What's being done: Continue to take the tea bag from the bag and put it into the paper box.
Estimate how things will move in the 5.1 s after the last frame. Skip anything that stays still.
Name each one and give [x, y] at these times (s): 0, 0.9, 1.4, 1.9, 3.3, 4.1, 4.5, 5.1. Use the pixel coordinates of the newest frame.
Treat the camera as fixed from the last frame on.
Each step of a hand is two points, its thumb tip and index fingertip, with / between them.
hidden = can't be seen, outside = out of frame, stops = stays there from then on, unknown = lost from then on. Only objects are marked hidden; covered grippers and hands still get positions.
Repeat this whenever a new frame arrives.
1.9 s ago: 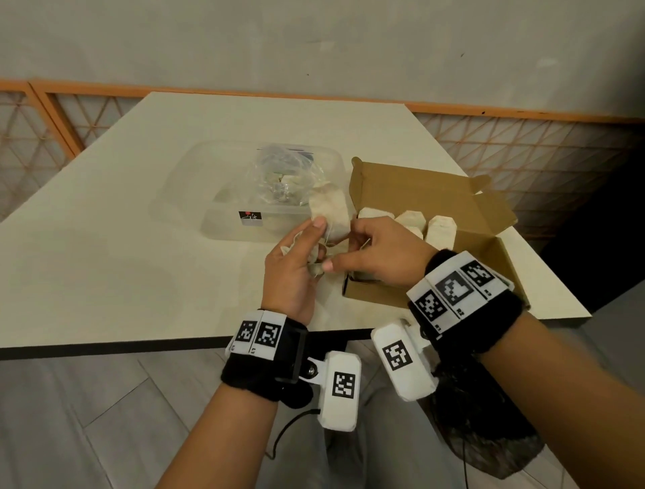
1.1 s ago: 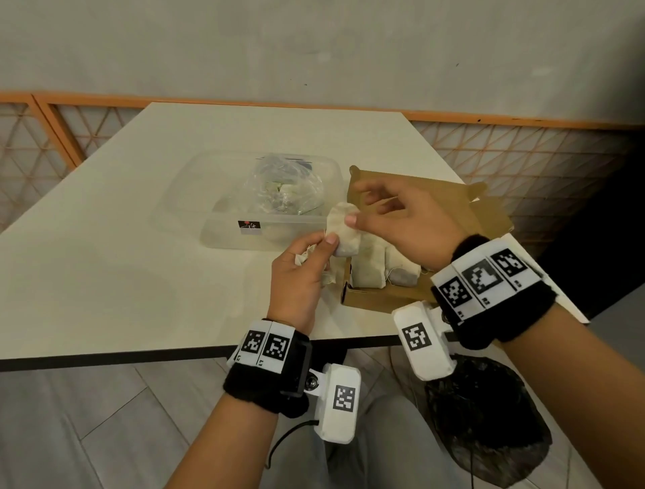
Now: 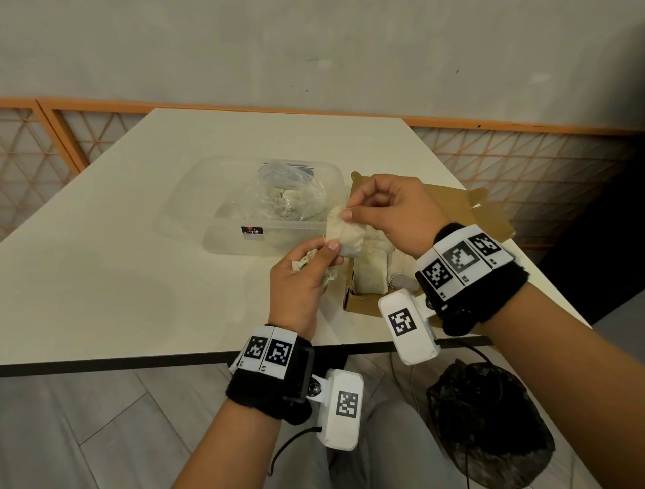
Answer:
white tea bag: [346, 232] [344, 241] [468, 276] [447, 266] [445, 254] stops
square greenish tea bag: hidden hidden hidden hidden hidden [353, 238] [341, 237] [383, 239]
square white tea bag: [307, 263] [316, 264] [314, 269] [315, 268] [319, 267] [318, 259] [323, 261] [315, 261]
left hand: [336, 243]/[333, 237] [351, 255]/[345, 242] [332, 245]/[327, 238] [334, 246]/[331, 242] [319, 246]/[345, 244] [347, 250]/[342, 239] [341, 256]/[337, 253] [323, 239]/[332, 245]
right hand: [342, 214]/[352, 206] [342, 220]/[341, 217] [452, 256]/[449, 253] [443, 251]/[442, 246] [325, 273]/[321, 264] [363, 236]/[360, 236] [334, 263]/[335, 199] [384, 232]/[393, 235]

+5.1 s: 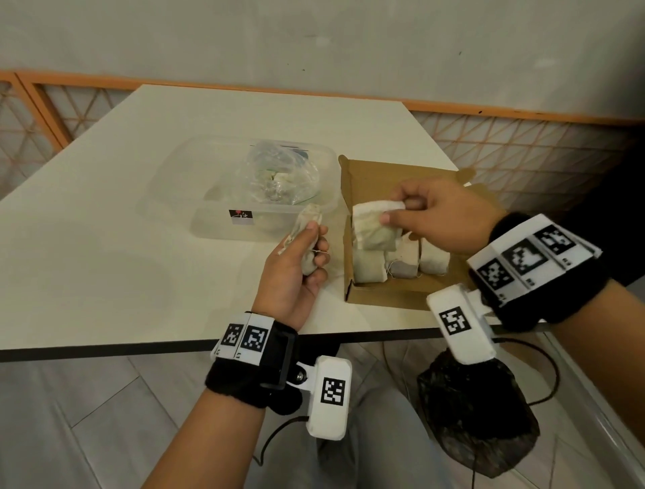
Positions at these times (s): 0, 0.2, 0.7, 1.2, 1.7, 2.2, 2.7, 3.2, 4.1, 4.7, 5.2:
square greenish tea bag: [377, 225] [381, 258] [373, 268] stops
white tea bag with string: hidden hidden hidden hidden [342, 229] [348, 230] [338, 233] [367, 223] [347, 235] [362, 238] [396, 239]
square white tea bag: [306, 247] [307, 246] [309, 248] [310, 248] [304, 246] [299, 250] [310, 263] [305, 255] [305, 257] [324, 238] [358, 227]
left hand: [314, 224]/[324, 230] [314, 224]/[324, 230] [316, 224]/[325, 232] [319, 227]/[329, 232] [337, 237]/[335, 232] [322, 231]/[324, 234] [324, 237]/[326, 242] [305, 235]/[325, 224] [298, 229]/[316, 222] [321, 232]/[331, 227] [399, 231]/[391, 228]
right hand: [378, 218]/[387, 221] [387, 252]/[388, 248] [396, 238]/[389, 229] [379, 250]/[368, 252] [345, 216]/[349, 220] [359, 233]/[357, 223] [355, 222]/[342, 213] [370, 196]/[357, 202] [354, 213]/[348, 221] [373, 228]/[361, 230] [409, 222]/[392, 197]

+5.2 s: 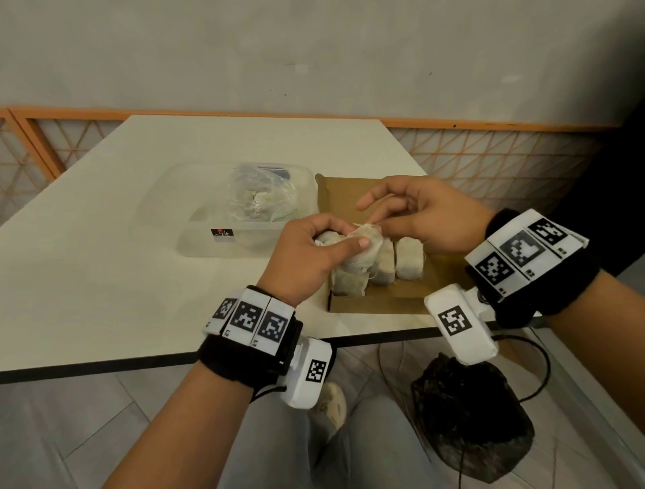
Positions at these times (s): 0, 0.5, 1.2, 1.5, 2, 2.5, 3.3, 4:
white tea bag with string: [363, 248] [384, 224] [427, 280] [417, 274] stops
square white tea bag: [328, 239] [322, 246] [316, 254] [313, 257] [309, 257] [367, 249] [394, 216] [444, 240]
left hand: [365, 241]/[357, 238] [381, 230]/[373, 225] [345, 245]/[343, 244] [342, 253]/[340, 246] [318, 218]/[334, 221] [360, 225]/[381, 232] [324, 230]/[319, 223] [332, 266]/[326, 245]
right hand: [374, 232]/[357, 211] [387, 213]/[378, 184] [423, 274]/[408, 264] [417, 258]/[401, 241] [419, 245]/[416, 226] [372, 248]/[364, 249] [399, 215]/[398, 216] [445, 233]/[445, 231]

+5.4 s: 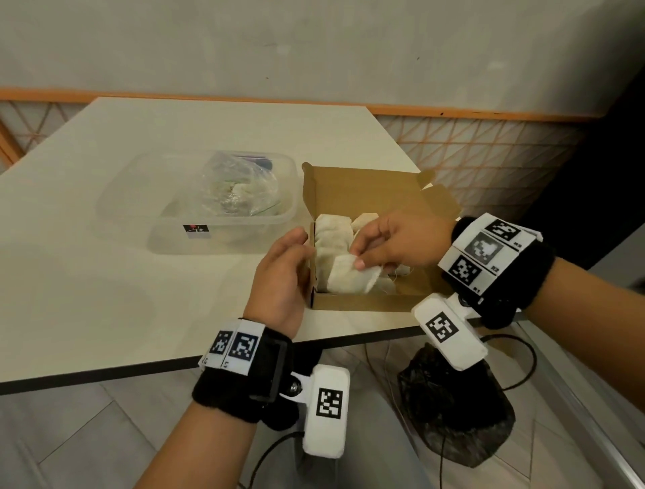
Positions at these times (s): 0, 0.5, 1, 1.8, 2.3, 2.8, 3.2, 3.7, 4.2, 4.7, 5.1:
white tea bag with string: [384, 283] [384, 283] [373, 282] [404, 252] [405, 227] [411, 233] [410, 235] [408, 242] [421, 273] [403, 266] [400, 274]
left hand: [314, 251]/[312, 229] [320, 261]/[309, 237] [320, 261]/[307, 236] [348, 210]/[334, 205] [392, 227]/[399, 234] [398, 234]/[406, 237] [400, 227]/[400, 227] [401, 229]/[401, 231] [323, 254]/[317, 220] [319, 257]/[319, 224] [320, 257]/[319, 226]
right hand: [353, 267]/[350, 261] [359, 246]/[350, 244] [374, 285]/[368, 272] [415, 241]/[415, 241] [428, 228]/[423, 225] [427, 227]/[421, 227] [415, 236]/[410, 233] [407, 229]/[405, 214] [419, 272]/[419, 268] [407, 256]/[406, 242] [403, 278]/[390, 278]

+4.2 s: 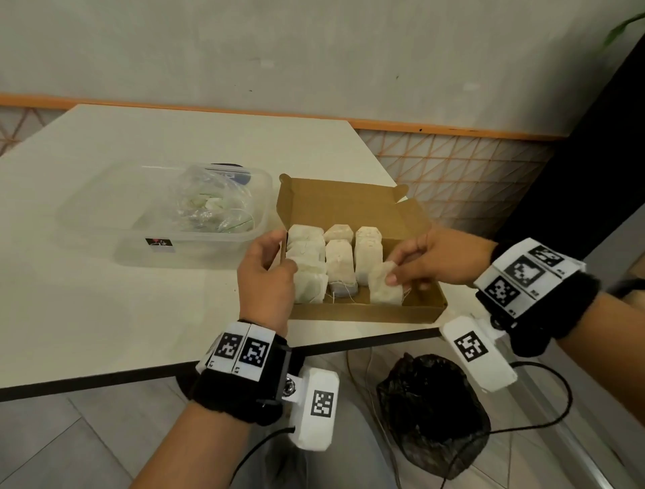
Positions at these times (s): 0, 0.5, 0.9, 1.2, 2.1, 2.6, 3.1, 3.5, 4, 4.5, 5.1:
white tea bag with string: [385, 283] [370, 276] [363, 282] stops
pinkish beige tea bag: [341, 267] [341, 267] [341, 267] [341, 267] [341, 267] [334, 264] [344, 271] [334, 262] stops
left hand: [293, 264]/[287, 231] [290, 267]/[289, 235] [291, 267]/[289, 236] [291, 267]/[288, 237] [290, 265]/[290, 238] [288, 267]/[290, 241] [318, 258]/[317, 240] [307, 266]/[314, 249] [301, 271]/[311, 254] stops
right hand: [384, 282]/[385, 278] [376, 267]/[375, 252] [370, 288]/[358, 288] [345, 291]/[339, 298] [347, 248]/[340, 236] [337, 257]/[335, 239] [353, 266]/[350, 262] [340, 252]/[346, 237] [338, 256]/[348, 274] [331, 261]/[344, 271] [359, 243]/[361, 239]

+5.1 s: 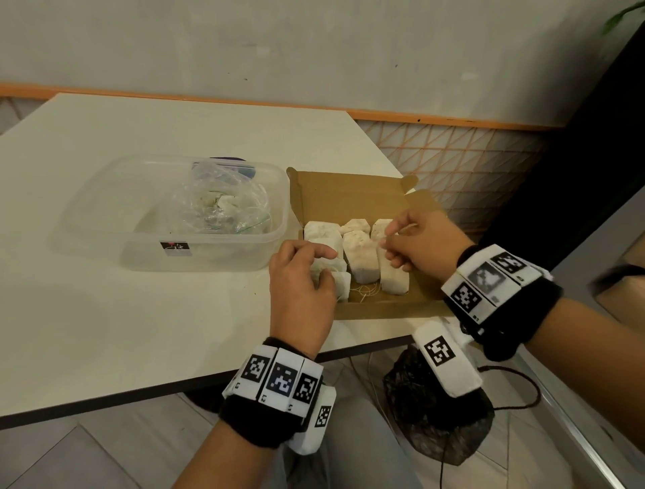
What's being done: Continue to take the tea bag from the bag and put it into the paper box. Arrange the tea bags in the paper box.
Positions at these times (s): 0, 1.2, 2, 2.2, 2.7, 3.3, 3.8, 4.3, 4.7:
white tea bag with string: [394, 275] [398, 273] [388, 254] [386, 250] [387, 266] [387, 266] hidden hidden hidden
clear zip bag of tea bags: [225, 200] [225, 200] [225, 200] [225, 200] [225, 200] [225, 200] [225, 200] [209, 202] [216, 201]
left hand: [326, 271]/[338, 254] [313, 272]/[314, 241] [319, 275]/[314, 239] [318, 274]/[313, 239] [318, 274]/[314, 239] [316, 269]/[314, 241] [177, 140]/[162, 131] [210, 181]/[204, 198] [198, 171]/[213, 188]
right hand: [384, 240]/[385, 236] [407, 278]/[399, 284] [368, 273]/[373, 276] [369, 270]/[371, 276] [408, 279]/[394, 270] [397, 274]/[410, 231] [255, 191]/[244, 183] [227, 215]/[214, 175] [228, 199]/[206, 172]

